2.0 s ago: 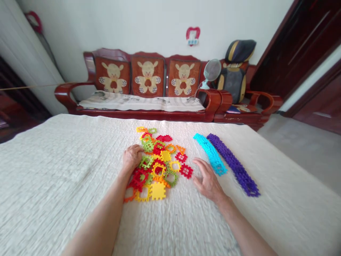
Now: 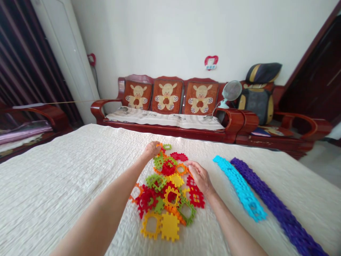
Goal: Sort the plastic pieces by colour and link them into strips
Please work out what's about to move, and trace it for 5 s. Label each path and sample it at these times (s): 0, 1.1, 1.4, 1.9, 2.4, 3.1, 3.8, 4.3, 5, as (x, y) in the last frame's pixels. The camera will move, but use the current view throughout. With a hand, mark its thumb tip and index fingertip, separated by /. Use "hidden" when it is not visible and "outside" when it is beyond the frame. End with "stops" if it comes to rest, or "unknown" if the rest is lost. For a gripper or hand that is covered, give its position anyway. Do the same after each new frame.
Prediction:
pile of mixed-colour plastic pieces: (168, 186) (169, 187) (168, 188) (168, 190) (167, 191) (169, 190) (167, 191) (167, 193) (164, 194)
green plastic frame piece: (167, 147) (164, 145) (160, 148) (174, 165) (183, 185) stops
left hand: (159, 146)/(159, 143) (164, 146)/(164, 149) (159, 145)/(161, 151) (167, 158)/(166, 162) unknown

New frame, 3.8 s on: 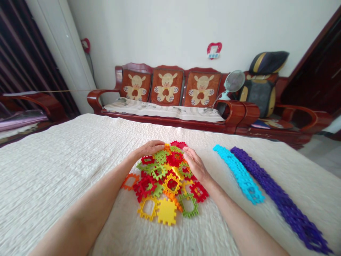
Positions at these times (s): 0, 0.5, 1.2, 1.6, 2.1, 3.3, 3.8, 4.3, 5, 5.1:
solid red plastic piece: (181, 145) (181, 145) (181, 145) (176, 144) (179, 146) (201, 159) (199, 158) (199, 160) (198, 154) (198, 155)
left hand: (165, 146)/(166, 146) (159, 143)/(161, 144) (148, 144)/(151, 144) stops
right hand: (184, 153)/(183, 148) (186, 152)/(183, 148) (190, 155)/(185, 146) (179, 150)/(170, 142) (181, 152)/(178, 145) (205, 164)/(202, 152) (201, 166)/(196, 152) (199, 165)/(197, 153) (199, 157)/(196, 153) (198, 158)/(195, 153)

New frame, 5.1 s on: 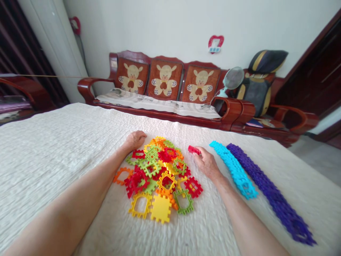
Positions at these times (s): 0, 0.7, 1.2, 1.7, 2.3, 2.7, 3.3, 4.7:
pile of mixed-colour plastic pieces: (160, 175) (159, 174) (160, 172) (161, 171) (161, 171) (160, 171) (150, 170) (152, 167)
solid red plastic piece: (194, 150) hidden hidden (185, 150) stops
bunch of red plastic frame pieces: (137, 181) (137, 181) (137, 181) (137, 181) (137, 181) (137, 181) (137, 181) (137, 189)
green plastic frame piece: (180, 166) (177, 164) (178, 161) (170, 158) (170, 158) (170, 158) hidden hidden
left hand: (143, 138)/(147, 138) (149, 157)/(160, 140) (157, 151)/(159, 138) (155, 143)/(157, 135) (160, 150)/(165, 140) (146, 151)/(151, 149) (140, 161)/(142, 163) (132, 162)/(134, 161)
right hand: (194, 154)/(191, 149) (176, 167)/(174, 156) (179, 158)/(177, 152) (189, 151)/(187, 145) (182, 157)/(184, 146) (184, 154)/(185, 148) (156, 181)/(152, 175) (153, 186)/(146, 186)

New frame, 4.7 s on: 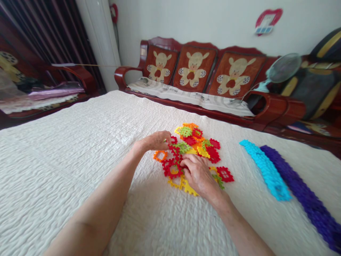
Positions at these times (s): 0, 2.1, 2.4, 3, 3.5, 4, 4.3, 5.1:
pile of mixed-colour plastic pieces: (189, 153) (189, 153) (192, 152) (189, 156) (197, 156) (194, 158) (191, 158) (190, 157)
bunch of red plastic frame pieces: (173, 168) (163, 171) (165, 162) (190, 140) (216, 137) (236, 151) stops
left hand: (169, 146)/(170, 145) (165, 138)/(166, 137) (166, 135)/(166, 135) (177, 142)/(176, 141) (185, 142)/(186, 140) (198, 137)/(200, 130) (191, 140)/(194, 136) (179, 136)/(178, 132)
right hand: (186, 168)/(181, 167) (172, 163)/(165, 164) (177, 160)/(168, 157) (199, 148)/(196, 148) (218, 141)/(218, 147) (239, 153)/(238, 158) (240, 153)/(240, 158) (238, 152)/(238, 157)

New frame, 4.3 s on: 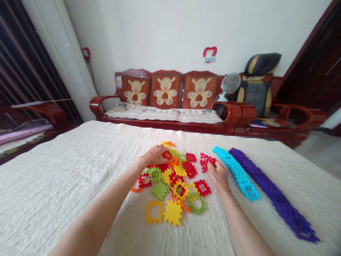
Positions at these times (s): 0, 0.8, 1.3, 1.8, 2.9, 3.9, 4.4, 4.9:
bunch of red plastic frame pieces: (207, 161) (206, 160) (205, 162) (205, 164) (204, 164) (199, 167) (203, 164) (203, 164)
yellow plastic arch frame piece: (180, 190) (180, 190) (180, 190) (180, 190) (180, 190) (190, 168) hidden hidden
left hand: (167, 160)/(170, 154) (155, 159)/(154, 154) (161, 165)/(164, 164) (157, 157)/(160, 157) (160, 160)/(164, 161) (167, 162)/(172, 164) (183, 177)/(188, 178) unknown
right hand: (210, 163)/(212, 168) (209, 161)/(211, 167) (209, 162)/(208, 166) (209, 163)/(208, 159) (207, 163)/(205, 160) (194, 167)/(195, 170) (208, 160)/(203, 157) (202, 164)/(199, 162)

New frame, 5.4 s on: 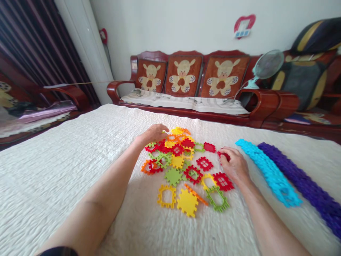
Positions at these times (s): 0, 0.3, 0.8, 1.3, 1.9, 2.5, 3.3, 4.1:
left hand: (166, 134)/(168, 133) (162, 140)/(164, 138) (155, 139)/(160, 136) (161, 140)/(160, 131) (158, 140)/(160, 133) (154, 134)/(155, 132) (157, 133)/(155, 133) (176, 148)/(178, 144)

